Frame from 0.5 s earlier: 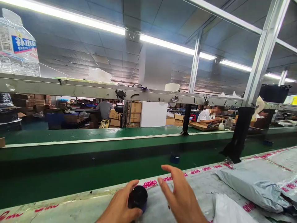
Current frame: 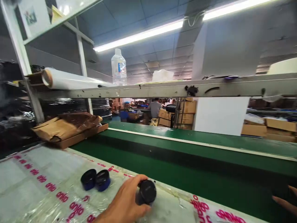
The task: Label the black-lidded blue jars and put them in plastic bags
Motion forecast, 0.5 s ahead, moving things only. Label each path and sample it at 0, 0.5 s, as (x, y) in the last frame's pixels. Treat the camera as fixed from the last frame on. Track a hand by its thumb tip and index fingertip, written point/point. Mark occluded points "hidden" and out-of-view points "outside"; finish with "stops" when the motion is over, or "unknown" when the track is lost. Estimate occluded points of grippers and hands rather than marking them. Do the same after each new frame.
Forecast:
black-lidded blue jar: (146, 193) (112, 183)
black-lidded blue jar: (270, 193) (238, 187)
left hand: (144, 208)/(148, 180) (112, 187)/(112, 172)

